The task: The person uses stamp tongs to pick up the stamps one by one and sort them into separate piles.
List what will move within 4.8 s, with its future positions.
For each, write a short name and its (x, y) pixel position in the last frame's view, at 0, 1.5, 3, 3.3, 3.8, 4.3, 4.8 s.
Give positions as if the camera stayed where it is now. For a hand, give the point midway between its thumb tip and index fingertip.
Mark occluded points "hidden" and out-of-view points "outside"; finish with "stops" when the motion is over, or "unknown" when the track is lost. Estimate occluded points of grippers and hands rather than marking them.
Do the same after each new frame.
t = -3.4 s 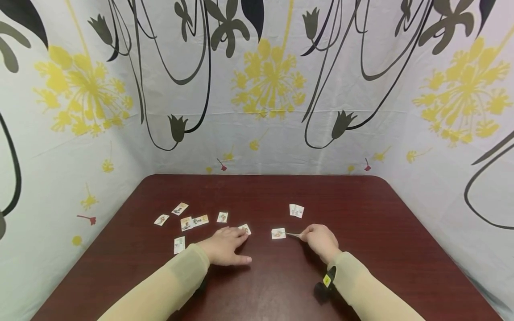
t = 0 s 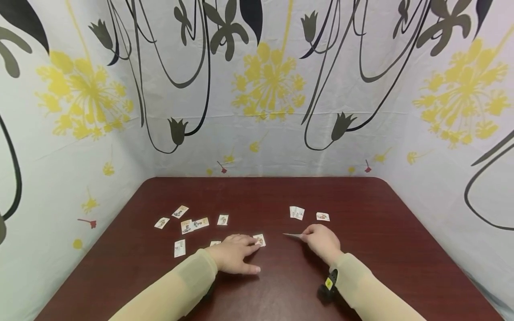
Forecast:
metal stamp tongs: (294, 235) (275, 236) (280, 245) stops
right hand: (306, 237) (286, 239) (293, 246) stops

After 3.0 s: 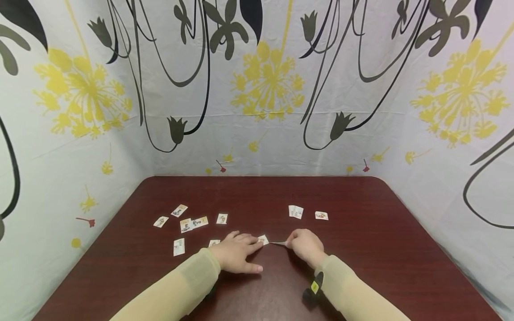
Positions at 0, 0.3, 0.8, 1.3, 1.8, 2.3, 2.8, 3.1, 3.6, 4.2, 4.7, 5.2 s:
metal stamp tongs: (279, 243) (279, 244) (278, 242) (279, 242) (278, 242) (285, 240) (298, 237) (308, 235) (320, 231) (331, 226) stops
white stamp with reddish figure: (263, 241) (263, 241) (262, 241) (262, 240) (262, 241) (269, 238) (282, 234) (292, 232) (305, 226) (315, 220) stops
white stamp with reddish figure: (222, 218) (222, 218) (222, 218) (222, 218) (222, 218) (222, 218) (222, 218) (223, 218) (234, 224) (248, 234) (258, 241) (259, 242)
left hand: (268, 256) (268, 256) (267, 256) (267, 256) (267, 255) (262, 254) (244, 236) (235, 232) (241, 238) (254, 249) (262, 257) unknown
right hand: (292, 245) (292, 246) (290, 245) (290, 245) (290, 244) (297, 242) (311, 240) (320, 238) (333, 234) (342, 231) (344, 230) (347, 232)

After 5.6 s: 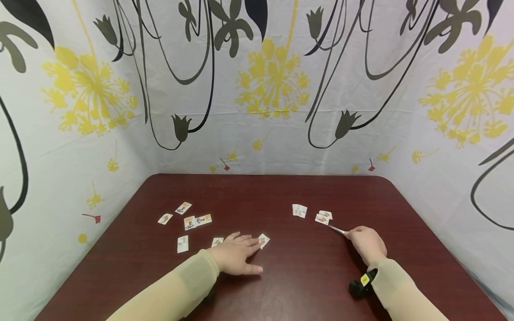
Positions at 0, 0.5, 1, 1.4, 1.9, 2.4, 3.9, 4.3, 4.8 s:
metal stamp tongs: (338, 230) (312, 237) (292, 241) (281, 240) (280, 241) stops
right hand: (351, 236) (325, 241) (305, 243) (294, 242) (292, 242) (294, 244) stops

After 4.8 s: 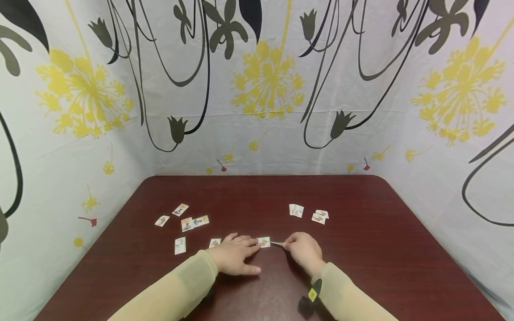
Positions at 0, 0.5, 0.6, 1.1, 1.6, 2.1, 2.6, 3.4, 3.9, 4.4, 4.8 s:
metal stamp tongs: (279, 243) (282, 243) (284, 243) (293, 241) (306, 237) (320, 232) (328, 230) (342, 227) (345, 226) (324, 226) (300, 231)
white stamp with reddish figure: (263, 243) (267, 242) (268, 241) (277, 238) (291, 234) (304, 229) (312, 225) (328, 220) stops
orange-topped stamp with dark figure: (201, 220) (201, 220) (201, 220) (201, 220) (201, 219) (203, 221) (222, 226) (237, 233) (240, 234) (245, 236) (248, 237)
right hand: (289, 246) (293, 245) (294, 245) (305, 243) (318, 240) (331, 237) (339, 235) (353, 232) (356, 232) (335, 230) (312, 235)

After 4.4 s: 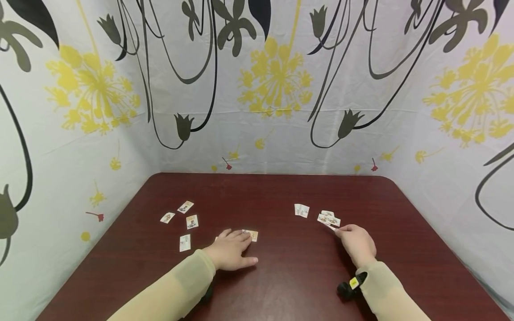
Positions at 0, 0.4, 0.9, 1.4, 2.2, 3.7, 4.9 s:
metal stamp tongs: (330, 227) (306, 231) (287, 236) (280, 237) (276, 243) (281, 239) (282, 239)
orange-topped stamp with dark figure: (250, 235) (254, 236) (257, 237) (260, 238) (260, 238) (264, 238) (266, 241)
right hand: (342, 232) (318, 236) (299, 238) (292, 241) (286, 245) (293, 242) (292, 242)

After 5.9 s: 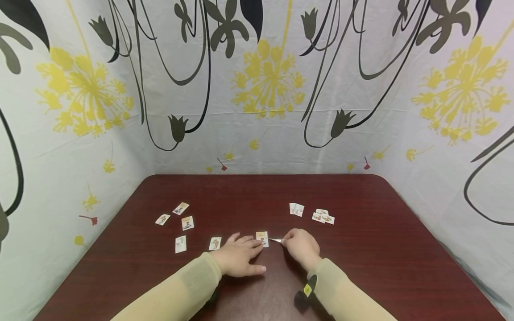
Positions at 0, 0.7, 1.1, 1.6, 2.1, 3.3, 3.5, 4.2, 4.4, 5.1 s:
metal stamp tongs: (277, 241) (278, 242) (278, 242) (280, 240) (285, 237) (277, 216) (277, 217) (287, 225) (286, 228) (281, 238)
orange-topped stamp with dark figure: hidden (262, 240) (262, 239) (265, 237) (270, 234) (264, 214) stops
white stamp with brownish figure: (214, 243) (214, 243) (214, 243) (214, 243) (214, 243) hidden hidden (217, 243) (219, 243) (235, 245)
right hand: (288, 243) (288, 244) (288, 244) (291, 242) (296, 239) (287, 218) (287, 218) (298, 227) (296, 230) (291, 240)

